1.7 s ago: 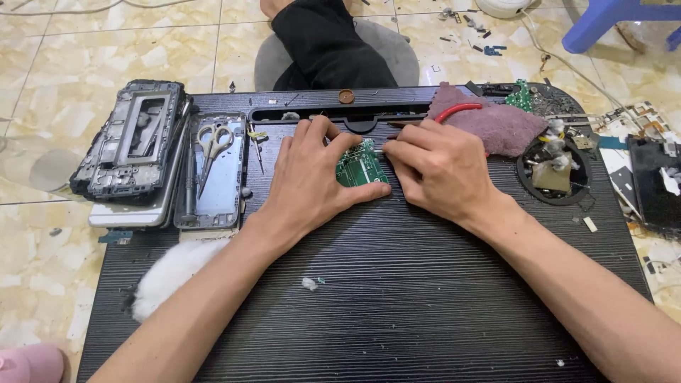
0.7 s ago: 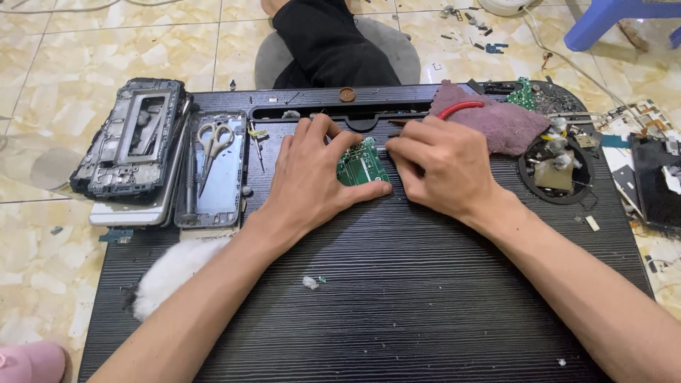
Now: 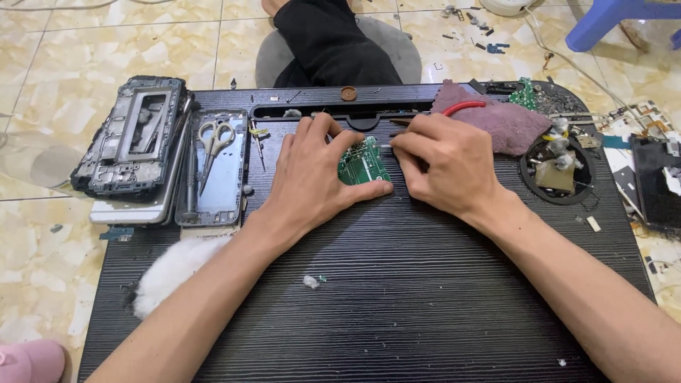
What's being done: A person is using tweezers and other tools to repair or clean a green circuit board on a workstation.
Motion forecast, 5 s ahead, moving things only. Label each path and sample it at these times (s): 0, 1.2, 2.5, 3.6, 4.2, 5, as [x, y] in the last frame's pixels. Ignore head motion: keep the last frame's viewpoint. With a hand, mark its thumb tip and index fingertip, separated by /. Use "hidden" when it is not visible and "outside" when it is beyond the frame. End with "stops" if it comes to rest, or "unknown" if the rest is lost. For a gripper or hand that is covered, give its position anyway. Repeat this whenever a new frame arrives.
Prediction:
right hand: [398, 143]/[396, 151] [398, 144]/[398, 150] [400, 144]/[399, 149] [401, 139]/[397, 144] [412, 137]/[397, 99] [402, 135]/[413, 133]

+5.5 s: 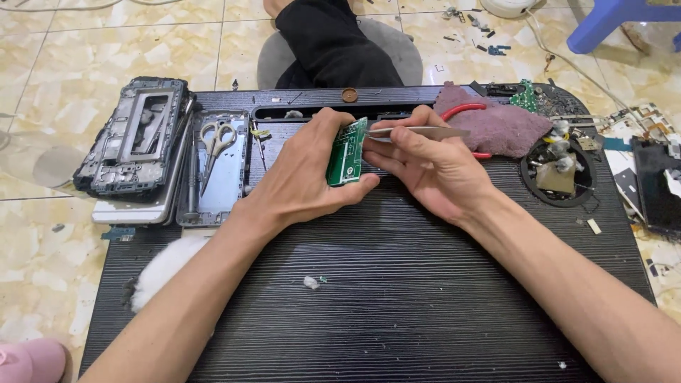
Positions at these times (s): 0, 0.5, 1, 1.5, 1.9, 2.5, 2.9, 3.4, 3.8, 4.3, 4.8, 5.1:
green circuit board: [347, 153] [344, 153] [344, 150] [348, 152] [355, 156] [357, 158] [358, 160] [359, 161] [359, 163] [359, 162] stops
metal tweezers: [419, 132] [417, 129] [419, 130] [433, 124] [439, 120] [436, 121] [437, 121] [435, 118] [436, 111] [441, 111] [431, 132] [427, 139]
left hand: [375, 177]/[354, 131] [372, 176]/[353, 134] [372, 174]/[351, 135] [380, 176]/[352, 132] [385, 186]/[356, 130] [385, 187]/[354, 136] [385, 189]/[352, 140] [384, 191]/[354, 140] [385, 193]/[354, 141] [388, 190]/[354, 138] [394, 183]/[349, 132] [393, 182]/[349, 135]
right hand: [396, 134]/[405, 132] [398, 131]/[403, 128] [398, 132]/[406, 130] [403, 128]/[412, 126] [402, 128]/[410, 122] [396, 127]/[408, 127] [394, 131]/[409, 134] [397, 132]/[407, 135] [395, 126]/[403, 128] [398, 126]/[412, 123] [383, 142]/[395, 136] [378, 148]/[389, 142]

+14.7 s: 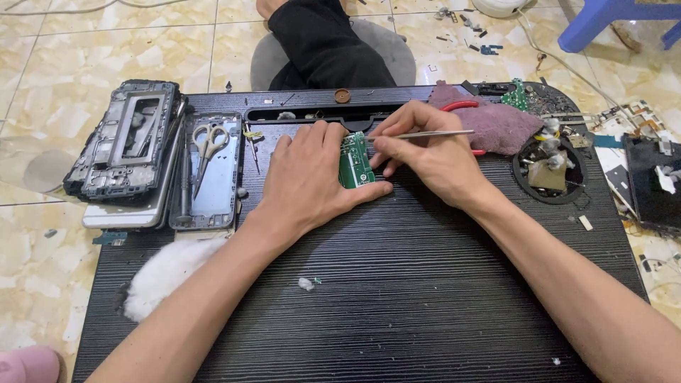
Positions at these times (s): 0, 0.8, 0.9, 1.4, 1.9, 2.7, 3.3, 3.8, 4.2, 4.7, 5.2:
right hand: [373, 143]/[390, 145] [372, 141]/[388, 143] [372, 143]/[391, 146] [376, 150]/[391, 151] [378, 144]/[394, 146] [380, 152]/[398, 152] [377, 155]/[396, 156] [380, 151]/[399, 152] [378, 155]/[396, 157] stops

